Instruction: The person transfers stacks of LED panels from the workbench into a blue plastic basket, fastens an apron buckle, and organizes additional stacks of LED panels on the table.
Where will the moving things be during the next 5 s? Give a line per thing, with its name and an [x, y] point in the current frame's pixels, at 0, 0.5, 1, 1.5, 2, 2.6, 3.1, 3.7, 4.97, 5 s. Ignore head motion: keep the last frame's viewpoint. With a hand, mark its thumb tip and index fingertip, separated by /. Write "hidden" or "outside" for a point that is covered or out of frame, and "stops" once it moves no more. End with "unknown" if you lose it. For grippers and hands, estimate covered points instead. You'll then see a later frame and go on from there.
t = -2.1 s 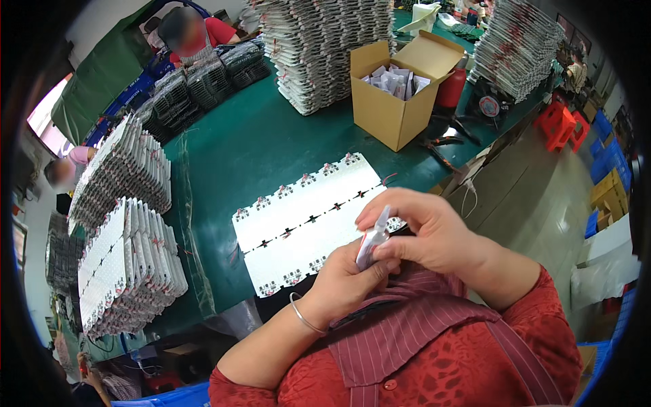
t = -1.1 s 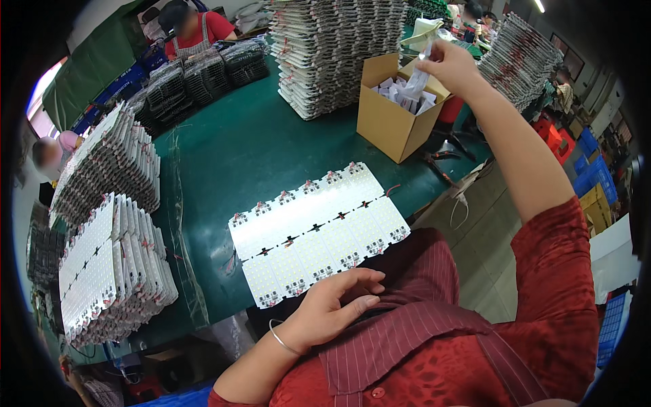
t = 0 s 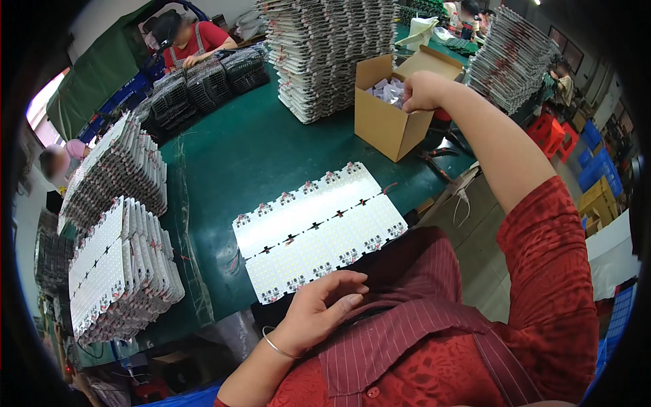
white LED panel sheet: [316, 227] [316, 227] [314, 227] [307, 247] [197, 239] [80, 259] [96, 271] [101, 255] hidden hidden
stack of white LED panels: [109, 267] [109, 267] [109, 267] [109, 267] [109, 267] [109, 267] [109, 267] [119, 269] [125, 263] [125, 263]
left hand: [357, 300]/[363, 279] [227, 285]/[222, 271] [240, 270]/[237, 258] [239, 291]/[242, 274] [92, 313]/[91, 287] unknown
right hand: [408, 111]/[411, 102] [406, 147]/[408, 150] [393, 178]/[389, 184] [382, 189]/[386, 194] [330, 138]/[329, 150] [137, 160]/[138, 171] [129, 204]/[139, 207] [123, 180]/[145, 207] [128, 193]/[147, 222] [127, 194]/[146, 223]

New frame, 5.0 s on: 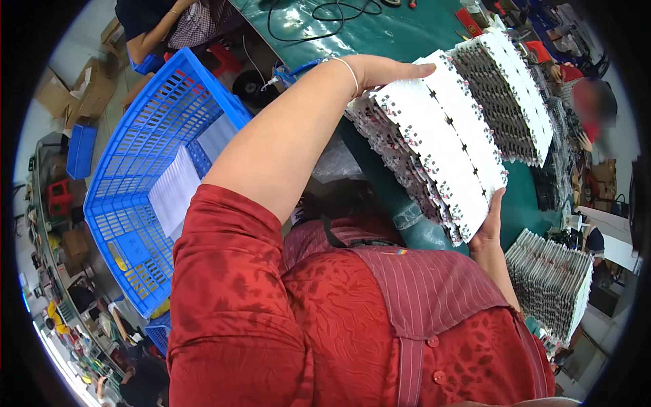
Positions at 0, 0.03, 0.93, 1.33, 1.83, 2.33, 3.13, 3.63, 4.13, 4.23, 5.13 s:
stack of white LED panels: [442, 142] [442, 142] [452, 147] [451, 144] [464, 151] [488, 172] [150, 187] [138, 195] [159, 198] [161, 196] [169, 191]
left hand: [432, 74]/[417, 90] [434, 74]/[417, 89] [439, 74]/[425, 83] [437, 75]/[422, 86] [475, 80]/[460, 87] [517, 108]/[492, 106] [69, 171]/[96, 139] [111, 213]/[117, 200] [136, 215]/[138, 209] [139, 213]/[140, 207] [148, 203]/[149, 201]
right hand: [504, 186]/[473, 172] [504, 186]/[473, 171] [505, 177]/[476, 162] [499, 178]/[473, 166] [509, 183]/[485, 168] [529, 200]/[504, 181] [323, 74]/[300, 73] [159, 143]/[171, 153] [170, 167]/[182, 172] [172, 165]/[183, 170] [177, 164]/[192, 162]

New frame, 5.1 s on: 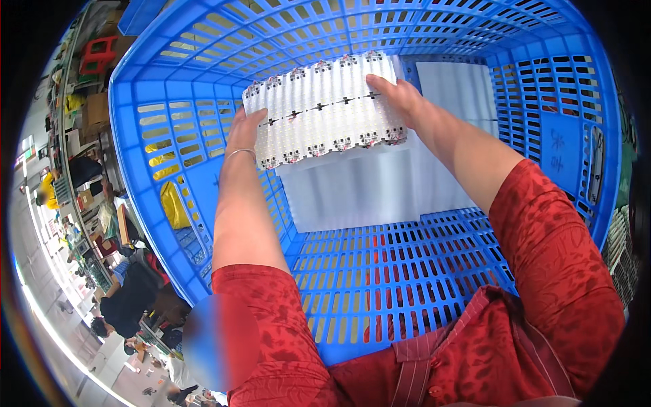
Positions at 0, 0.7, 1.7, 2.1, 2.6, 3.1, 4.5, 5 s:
stack of white LED panels: [323, 110] [314, 112] [322, 109] [321, 108] [293, 105] stops
stack of white LED panels: [592, 329] [592, 329] [592, 329] [592, 329] [592, 329] [592, 329] [590, 256] [600, 269]
left hand: [266, 110]/[260, 102] [354, 172]/[350, 179] [348, 153]/[353, 142] [346, 160]/[351, 150] [420, 236]/[419, 214] [498, 343]/[528, 314] [612, 232]/[598, 196] [625, 267]/[612, 237]
right hand: [368, 79]/[374, 85] [355, 77]/[370, 86] [375, 83]/[364, 93] [369, 85]/[365, 91] [417, 194]/[421, 177] unknown

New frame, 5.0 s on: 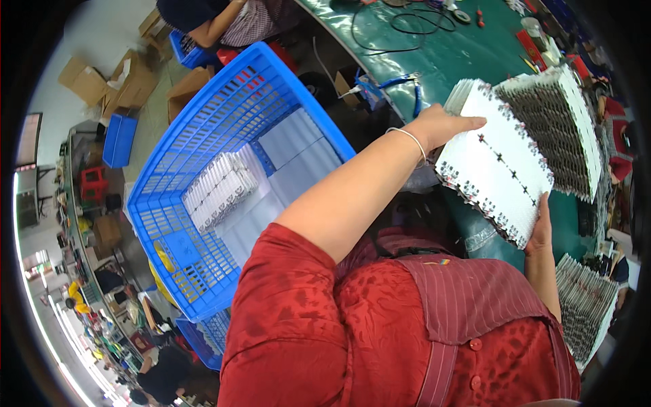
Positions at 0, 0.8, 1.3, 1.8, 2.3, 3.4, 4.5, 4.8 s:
stack of white LED panels: [495, 163] [246, 147] [281, 145] [282, 148] [280, 148] [272, 150] [276, 146] [285, 141]
left hand: [482, 125]/[457, 124] [181, 177]/[195, 169] [232, 160]/[244, 156] [246, 162]/[254, 161] [248, 165]/[251, 158] [253, 171]/[246, 159] [271, 179]/[254, 177] [274, 177]/[258, 175]
right hand: [544, 191]/[523, 183] [276, 99]/[293, 107] [301, 110]/[318, 110] [300, 113]/[318, 110] [297, 115]/[321, 108] [301, 123]/[312, 105] [317, 136]/[334, 124] [333, 139]/[351, 141]

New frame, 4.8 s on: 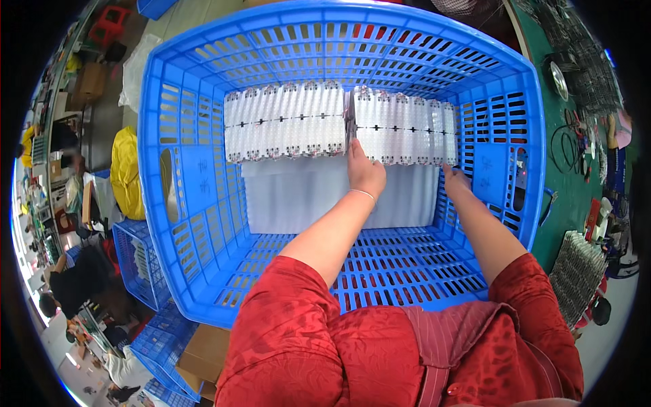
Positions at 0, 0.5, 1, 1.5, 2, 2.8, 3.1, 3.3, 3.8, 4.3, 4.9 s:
left hand: [375, 160]/[351, 141] [369, 154]/[354, 150] [369, 158]/[350, 156] [360, 143]/[360, 142] [370, 149]/[364, 153] [399, 199]/[386, 189] [380, 317]/[392, 276] [312, 360]/[317, 348] [384, 358]/[389, 340] [432, 336]/[440, 311] [454, 309]/[463, 284]
right hand: [443, 163]/[450, 175] [436, 178]/[433, 180] [427, 178]/[428, 177] [441, 168]/[439, 168] [442, 171]/[439, 170] [431, 188]/[433, 176] [505, 318]/[492, 322] [462, 354]/[460, 351] [484, 336]/[481, 331] [491, 331]/[488, 326] [493, 339]/[490, 333]

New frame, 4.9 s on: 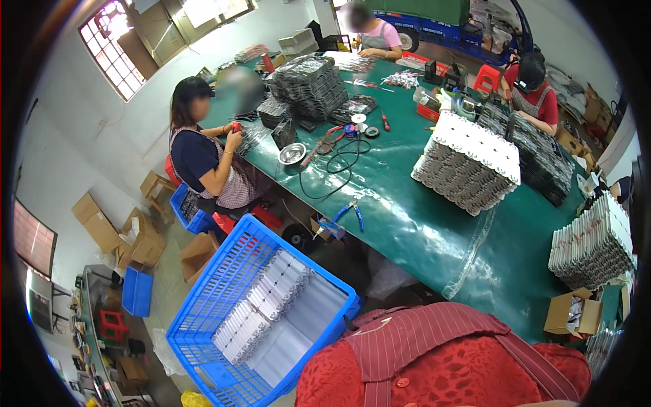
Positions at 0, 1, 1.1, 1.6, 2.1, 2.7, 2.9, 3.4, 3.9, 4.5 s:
left hand: [297, 342]/[297, 329] [316, 356]/[316, 340] [320, 360]/[321, 344] [337, 361]/[337, 350] [351, 338]/[354, 327] [350, 331]/[357, 320] [351, 335]/[357, 321] [346, 331]/[351, 323] [330, 328]/[351, 333] [323, 326]/[338, 337]
right hand: [466, 295]/[462, 295] [477, 309]/[474, 309] [482, 317]/[478, 319] [426, 313]/[422, 302] [412, 322]/[412, 306] [411, 307]/[408, 309] [411, 311]/[407, 310] [404, 324]/[394, 315] [368, 351]/[362, 335] [385, 344]/[380, 329]

